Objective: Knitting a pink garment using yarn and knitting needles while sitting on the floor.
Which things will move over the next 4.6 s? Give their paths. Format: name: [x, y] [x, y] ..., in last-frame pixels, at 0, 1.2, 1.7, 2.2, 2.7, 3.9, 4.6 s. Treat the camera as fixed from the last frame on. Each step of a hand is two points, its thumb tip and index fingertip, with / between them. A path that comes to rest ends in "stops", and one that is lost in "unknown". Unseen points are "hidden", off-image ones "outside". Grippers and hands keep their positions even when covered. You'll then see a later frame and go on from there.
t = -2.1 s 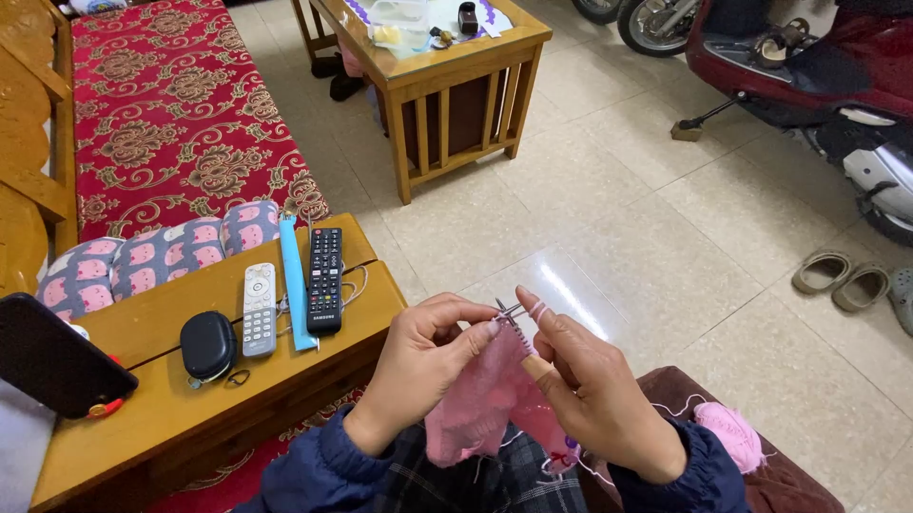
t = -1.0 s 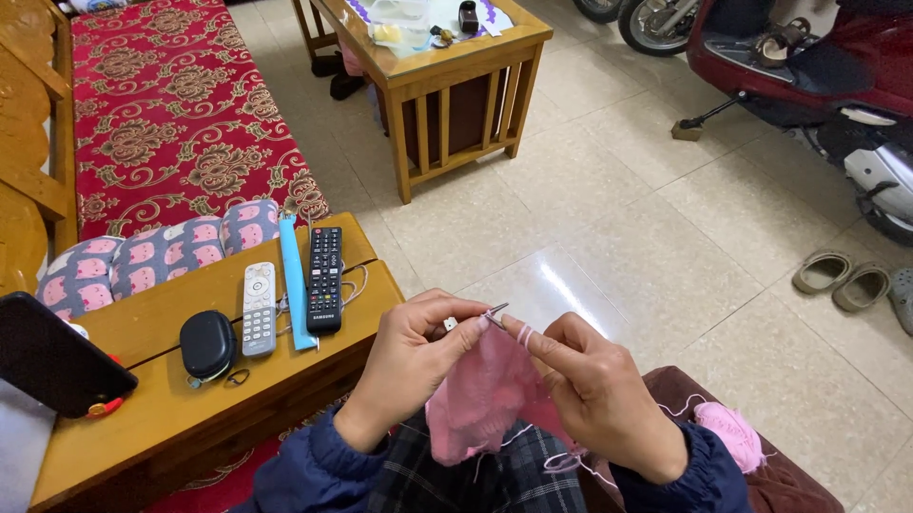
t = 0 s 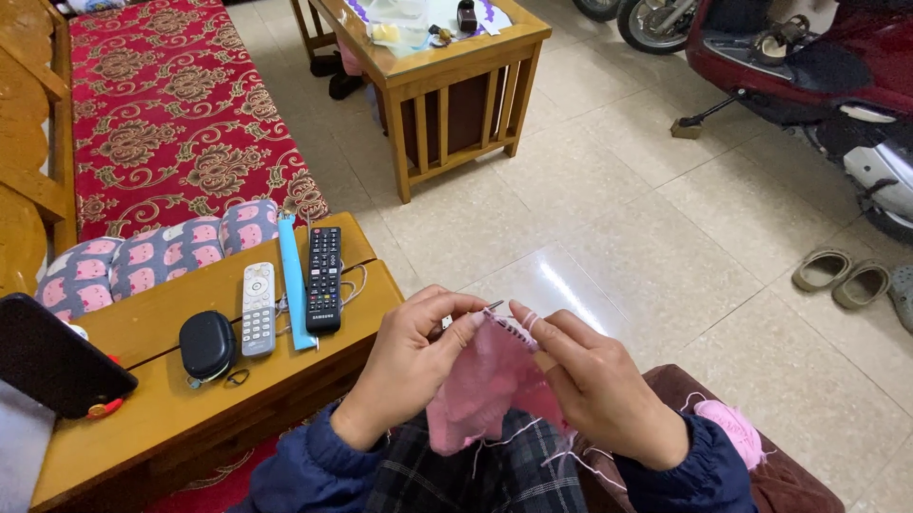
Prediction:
pink knitted garment: [482, 385] [504, 409] [481, 385] [477, 380] [479, 380] [483, 378] [472, 375]
metal knitting needle: [485, 309] [491, 362] [477, 332] [481, 310] [478, 306] [482, 317] [470, 319]
metal knitting needle: [514, 332] [528, 345] [509, 338] [491, 326] [493, 333] [503, 339] [494, 321]
left hand: [480, 317]/[492, 311] [514, 366]/[525, 362] [486, 336]/[499, 329] [474, 321]/[485, 313] [474, 324]/[479, 314] [474, 329]/[480, 308] [472, 328]/[486, 317]
right hand: [540, 351]/[511, 305] [518, 390]/[506, 312] [537, 351]/[509, 305] [552, 361]/[501, 320] [525, 372]/[492, 318] [518, 358]/[501, 333] [543, 361]/[503, 315]

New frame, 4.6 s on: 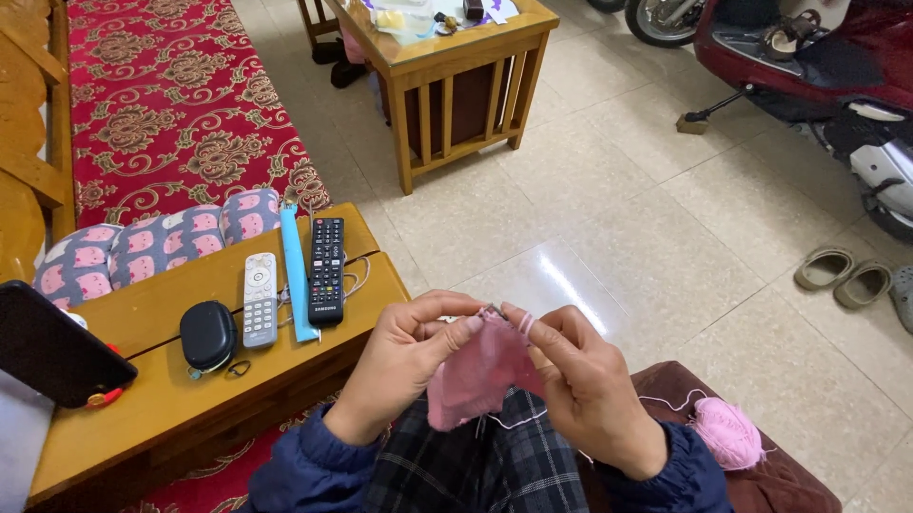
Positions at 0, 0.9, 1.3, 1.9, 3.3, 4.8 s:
pink knitted garment: [479, 370] [479, 370] [490, 399] [482, 375] [462, 419] [470, 410]
metal knitting needle: [478, 313] [478, 300] [490, 346] [473, 320] [491, 309] [497, 302]
metal knitting needle: [502, 316] [500, 326] [512, 353] [502, 337] [522, 339] [521, 287]
left hand: [480, 323]/[495, 312] [475, 316]/[480, 297] [501, 346]/[511, 344] [479, 326]/[495, 316] [479, 309]/[494, 312] [508, 308]/[518, 297]
right hand: [551, 357]/[512, 311] [517, 354]/[502, 302] [500, 385]/[498, 297] [520, 357]/[505, 304] [537, 360]/[509, 330] [536, 315]/[518, 269]

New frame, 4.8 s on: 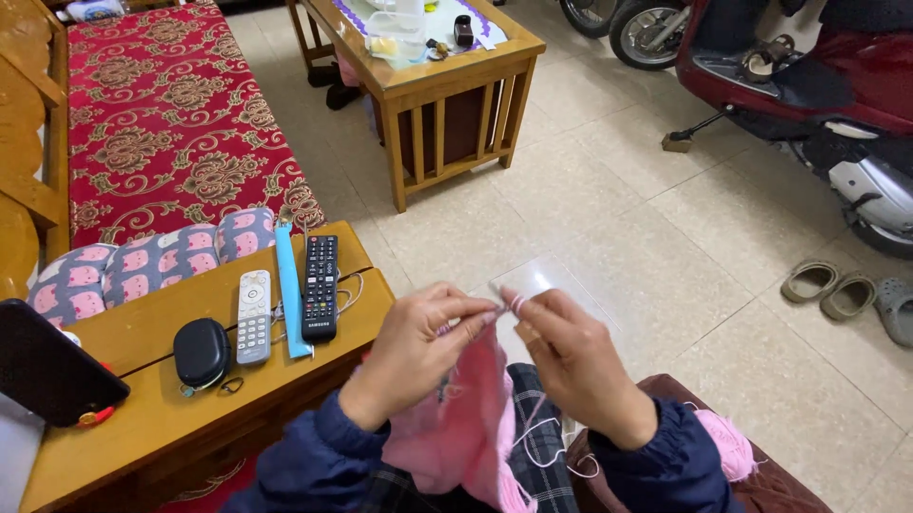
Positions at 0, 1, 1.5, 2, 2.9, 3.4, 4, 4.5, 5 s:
pink knitted garment: [456, 420] [472, 372] [472, 381] [465, 386] [478, 396] [462, 391] [465, 390] [479, 403] [461, 394]
metal knitting needle: [482, 315] [480, 292] [485, 305] [481, 303] [488, 337] [478, 313] [482, 309] [487, 341] [480, 316]
metal knitting needle: [505, 301] [497, 303] [503, 309] [498, 313] [513, 328] [507, 325] [495, 321] [508, 324] [507, 329]
left hand: [492, 320]/[502, 310] [482, 302]/[487, 292] [489, 314]/[494, 304] [481, 313]/[491, 303] [503, 342]/[512, 332] [479, 319]/[491, 311] [480, 321]/[491, 311] [500, 345]/[512, 334] [475, 321]/[487, 320]
right hand: [520, 328]/[501, 283] [522, 334]/[498, 293] [511, 332]/[503, 283] [523, 333]/[501, 302] [502, 356]/[502, 292] [524, 334]/[501, 299] [529, 341]/[499, 310] [500, 357]/[499, 294] [525, 337]/[500, 307]

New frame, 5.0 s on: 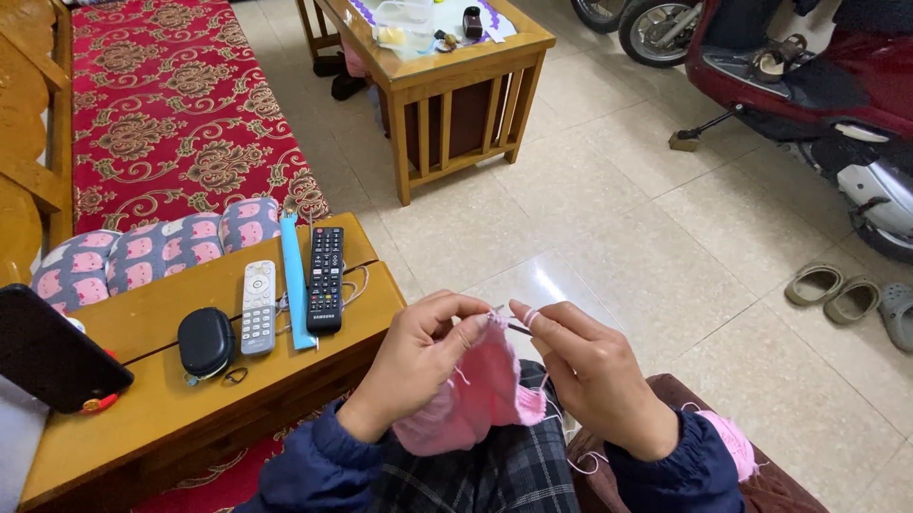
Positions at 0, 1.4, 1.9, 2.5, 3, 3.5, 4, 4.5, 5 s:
metal knitting needle: [491, 313] [489, 312] [485, 305] [483, 299] [481, 305] [492, 304] [496, 314] [493, 332] [487, 337]
metal knitting needle: [518, 328] [501, 322] [492, 322] [510, 319] [488, 322] [508, 320] [509, 326] [496, 322] [508, 327]
left hand: [486, 318]/[498, 318] [484, 325]/[491, 313] [482, 322]/[493, 304] [475, 315]/[485, 301] [482, 319]/[483, 318] [485, 318]/[493, 308] [489, 324]/[494, 294] [500, 334]/[506, 336] [514, 347]/[515, 346]
right hand: [536, 336]/[511, 305] [532, 352]/[504, 311] [527, 355]/[498, 315] [524, 343]/[507, 296] [530, 346]/[496, 311] [521, 342]/[509, 288] [521, 355]/[520, 285] [523, 345]/[504, 314] [515, 366]/[506, 292]

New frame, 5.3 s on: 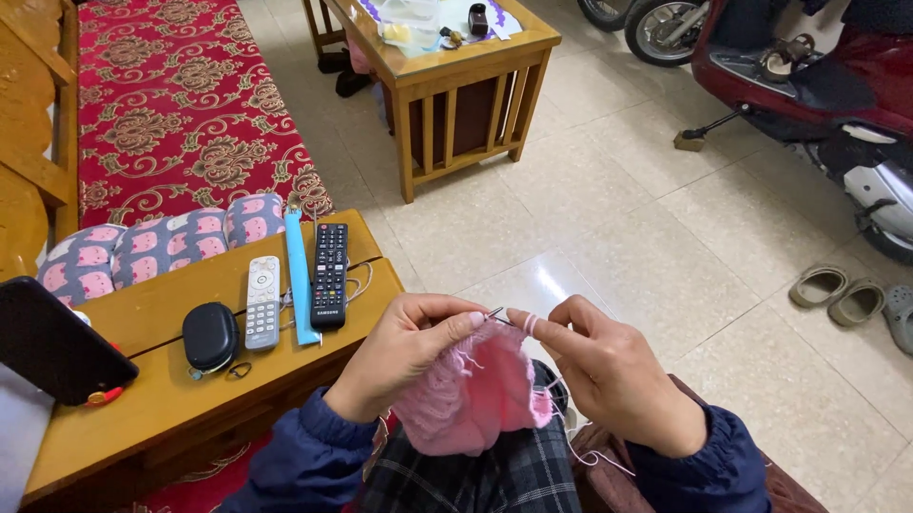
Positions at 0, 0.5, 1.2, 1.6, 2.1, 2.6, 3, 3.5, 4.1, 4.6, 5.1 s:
pink knitted garment: [468, 396] [470, 397] [470, 397] [478, 397] [468, 395] [467, 404] [483, 395] [466, 398] [469, 424] [484, 407] [467, 400]
metal knitting needle: [491, 315] [492, 318] [485, 317] [495, 325] [485, 315] [492, 334] [500, 320] [481, 319] [488, 329] [495, 338] [491, 317]
metal knitting needle: [504, 322] [518, 339] [502, 329] [502, 308] [494, 326] [498, 334] [519, 310] [498, 323] [509, 335] [517, 344] [501, 331]
left hand: [482, 319]/[494, 317] [488, 331]/[494, 327] [487, 328]/[487, 322] [497, 336]/[507, 321] [479, 322]/[489, 320] [492, 349]/[505, 340] [495, 335]/[506, 315] [474, 324]/[489, 317] [509, 366]/[517, 366] [511, 349]/[516, 341] [481, 330]/[494, 318]
right hand: [551, 340]/[514, 312] [532, 350]/[518, 302] [548, 350]/[506, 319] [530, 336]/[509, 298] [548, 345]/[502, 320] [521, 366]/[506, 314] [544, 340]/[527, 295] [543, 349]/[513, 321] [522, 390]/[495, 345] [521, 368]/[511, 316] [541, 350]/[512, 323]

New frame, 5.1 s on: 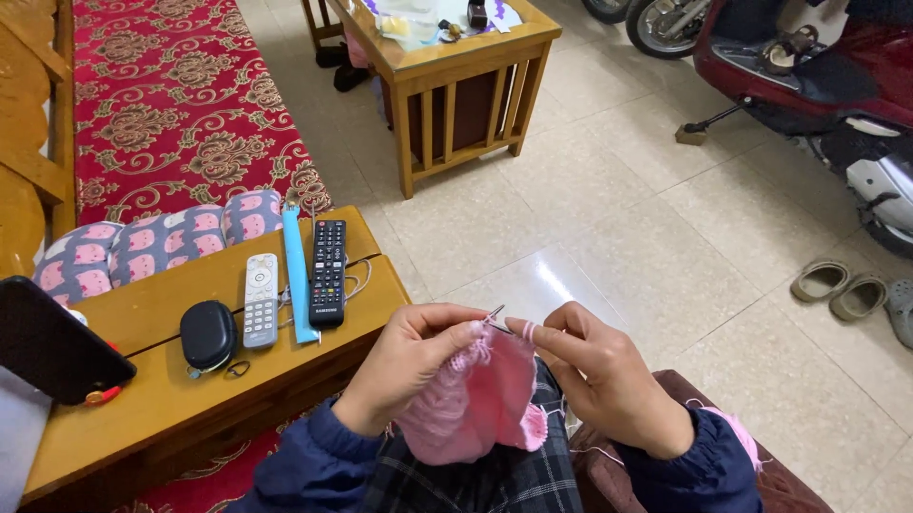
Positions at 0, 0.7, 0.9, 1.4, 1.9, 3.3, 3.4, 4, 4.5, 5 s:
metal knitting needle: [492, 315] [493, 323] [495, 345] [491, 313] [500, 333] [486, 320] [490, 333] [487, 342] [481, 328] [483, 328]
left hand: [482, 328]/[495, 316] [486, 322]/[492, 312] [505, 355]/[511, 345] [478, 324]/[490, 306] [498, 351]/[513, 334] [487, 329]/[492, 319] [501, 341]/[504, 332] [494, 341]/[501, 350] [475, 328]/[492, 326] [479, 332]/[490, 334]
right hand: [543, 349]/[514, 322] [513, 360]/[512, 293] [508, 377]/[509, 298] [535, 351]/[508, 314] [542, 348]/[521, 305] [521, 359]/[524, 288] [519, 359]/[525, 283] [519, 359]/[505, 302] [532, 350]/[508, 316] [538, 360]/[499, 331]

